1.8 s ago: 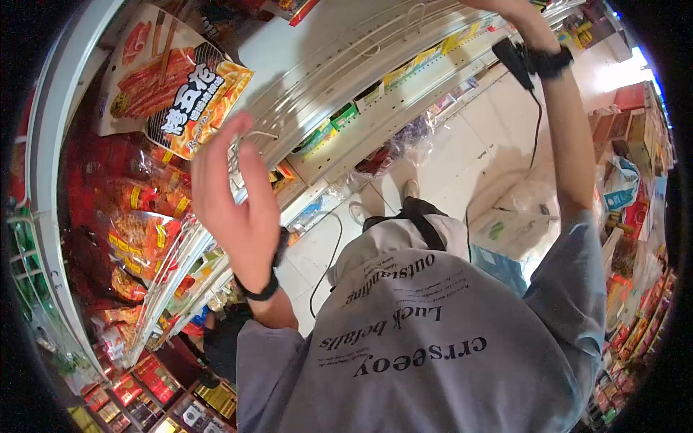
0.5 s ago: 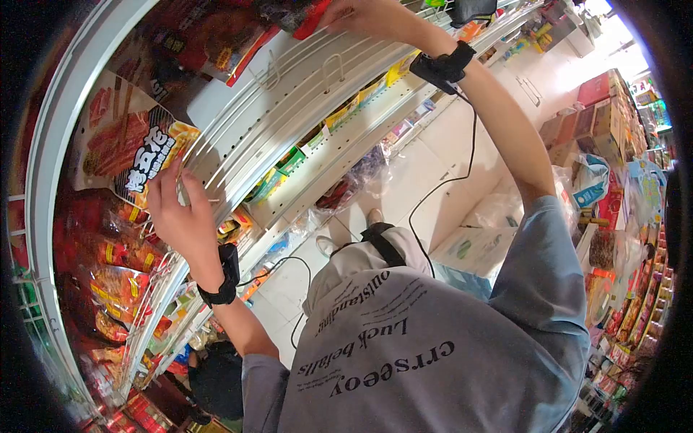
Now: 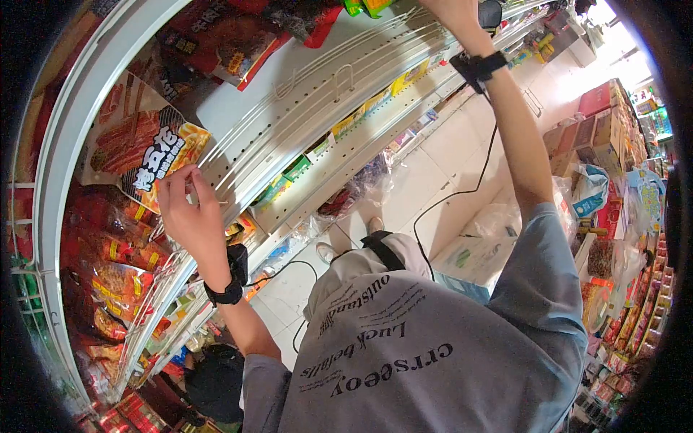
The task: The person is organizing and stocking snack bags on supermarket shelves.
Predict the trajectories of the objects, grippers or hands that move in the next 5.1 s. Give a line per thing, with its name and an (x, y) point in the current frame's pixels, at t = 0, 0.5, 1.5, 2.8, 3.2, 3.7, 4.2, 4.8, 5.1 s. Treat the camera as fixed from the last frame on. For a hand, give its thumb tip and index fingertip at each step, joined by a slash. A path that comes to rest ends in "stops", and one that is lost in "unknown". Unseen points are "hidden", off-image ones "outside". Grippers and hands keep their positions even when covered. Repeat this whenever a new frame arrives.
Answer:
white wire shelf guard rail: (330, 63) (325, 61) (348, 46) (425, 182) (442, 209) (409, 172) (397, 150) (383, 141) (385, 142)
left hand: (194, 174)/(191, 168) (194, 175)/(191, 169) (187, 194)/(179, 194) (340, 226)/(327, 212) (361, 246)/(360, 236) (333, 203)/(325, 206) (340, 188)/(332, 192) (334, 185)/(330, 189) (333, 183)/(328, 185)
right hand: outside outside (476, 13)/outside (530, 155)/(522, 139) (533, 175)/(524, 166) (491, 153)/(471, 140) (454, 126)/(448, 119) (437, 114)/(430, 108) (435, 112)/(427, 107)

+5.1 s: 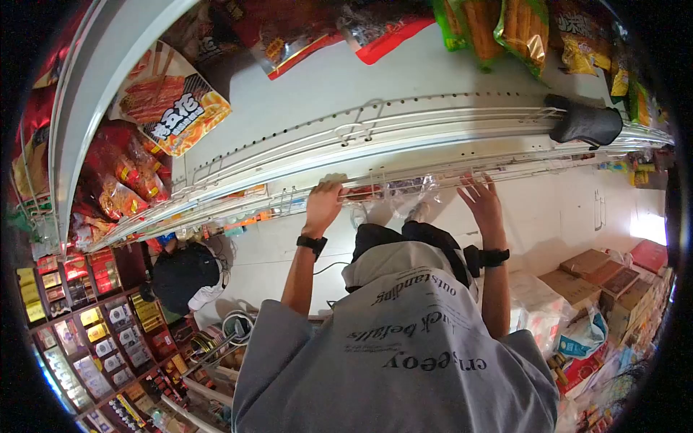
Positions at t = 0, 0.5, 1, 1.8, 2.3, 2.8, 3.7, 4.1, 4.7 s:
white wire shelf guard rail: (412, 184) (417, 179) (416, 179) (433, 169) (443, 163) (440, 158) (426, 164) (487, 169) (487, 169)
left hand: (344, 190)/(340, 189) (343, 190)/(340, 189) (343, 188)/(341, 187) (349, 178)/(343, 176) (344, 174)/(341, 170) (345, 174)/(342, 170) (357, 177)/(353, 170) (364, 169)/(369, 157) (398, 161)/(400, 156)
right hand: (483, 183)/(481, 171) (481, 178)/(481, 166) (481, 171)/(478, 162) (475, 147)/(478, 151) (472, 144)/(471, 146) (472, 143)/(470, 146) (465, 149)/(471, 156) (455, 159)/(462, 150) (448, 158)/(445, 149)

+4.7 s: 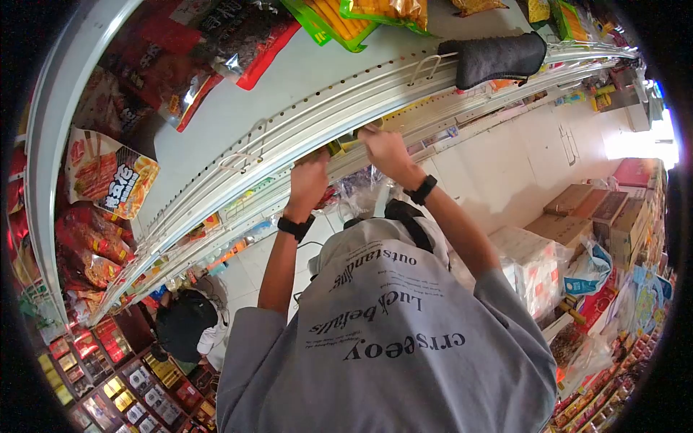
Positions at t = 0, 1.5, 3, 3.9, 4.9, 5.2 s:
wide yellow snack box: (398, 113) (397, 115) (420, 110) (415, 106) stops
left hand: (323, 163)/(324, 158) (378, 147)/(373, 134) (447, 101)/(444, 83) (462, 117)/(468, 103) (472, 144)/(476, 137) (476, 136)/(478, 128)
right hand: (370, 145)/(365, 137) (413, 105)/(411, 103) (467, 117)/(463, 112) (451, 92)/(450, 94) (461, 105)/(459, 106) (491, 101)/(486, 89)

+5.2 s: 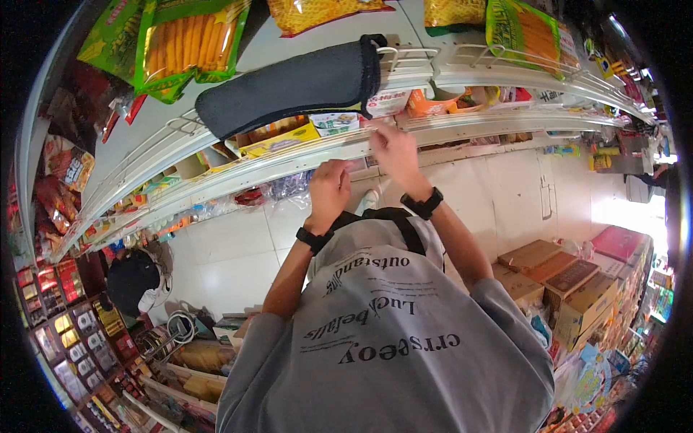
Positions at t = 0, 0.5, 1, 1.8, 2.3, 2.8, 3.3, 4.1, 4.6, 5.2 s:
pink and white snack box: (388, 103) (391, 105) (394, 110) (372, 114) (372, 114) hidden hidden hidden hidden hidden
small green snack box: hidden hidden hidden hidden (147, 188) (161, 185) (169, 183) (162, 184) stops
left hand: (345, 173)/(349, 164) (374, 97)/(369, 91) (373, 109)/(371, 100) (257, 228)/(262, 224) (186, 250)/(187, 245) (172, 188)/(164, 171) (177, 185)/(179, 169) (153, 212)/(152, 201) (142, 203)/(135, 193) (140, 203)/(141, 201)
right hand: (373, 134)/(369, 118) (410, 90)/(414, 87) (414, 106)/(415, 100) (264, 204)/(270, 203) (198, 237)/(194, 229) (172, 188)/(166, 172) (175, 175)/(173, 164) (162, 202)/(159, 194) (150, 202)/(146, 189) (150, 199)/(150, 198)

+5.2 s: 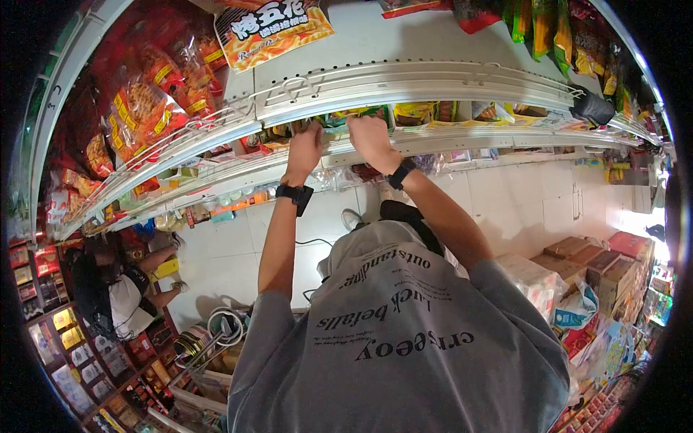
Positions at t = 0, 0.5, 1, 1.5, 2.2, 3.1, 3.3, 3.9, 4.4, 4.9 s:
dark gray cleaning cloth: (592, 107) (592, 107) (592, 107) (592, 107) (592, 107) (592, 107) (592, 107) (592, 107) (591, 107) (631, 116)
left hand: (320, 135)/(319, 134) (320, 153)/(319, 142) (338, 218)/(342, 214) (350, 235)/(353, 237) (373, 249)/(374, 253) (339, 167)/(347, 157) (348, 140)/(362, 121) (406, 47)/(395, 60) (401, 49)/(393, 68) (398, 54)/(389, 62)
right hand: (355, 131)/(354, 130) (358, 159)/(356, 147) (359, 199)/(356, 198) (378, 203)/(380, 206) (402, 212)/(402, 215) (436, 239)/(432, 238) (456, 226)/(453, 221) (588, 130)/(595, 122) (586, 120)/(598, 97) (626, 139)/(636, 128)

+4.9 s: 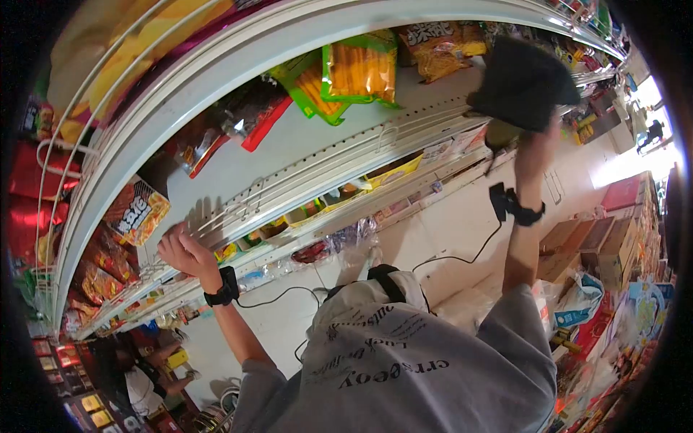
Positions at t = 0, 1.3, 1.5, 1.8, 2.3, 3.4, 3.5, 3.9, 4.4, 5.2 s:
white wire shelf guard rail: (303, 173) (303, 173) (303, 173) (303, 173) (325, 172) (324, 180) (339, 188) (300, 218) (259, 234) (359, 259)
dark gray cleaning cloth: (523, 87) (392, 181) stops
left hand: (181, 233)/(188, 233) (324, 235)/(327, 228) (277, 255)/(280, 244) (217, 249)/(199, 240) (227, 234)/(200, 219) (181, 258)/(175, 249) (182, 255)/(178, 246) (171, 271)/(169, 262) (214, 271)/(199, 261) (292, 306)/(276, 290)
right hand: (529, 124)/(539, 98) (396, 163)/(407, 144) (403, 173)/(412, 157) (430, 144)/(429, 123) (407, 135)/(397, 116) (448, 171)/(439, 126) (449, 183)/(440, 131) (434, 222)/(418, 162) (452, 184)/(449, 151) (468, 248)/(469, 228)

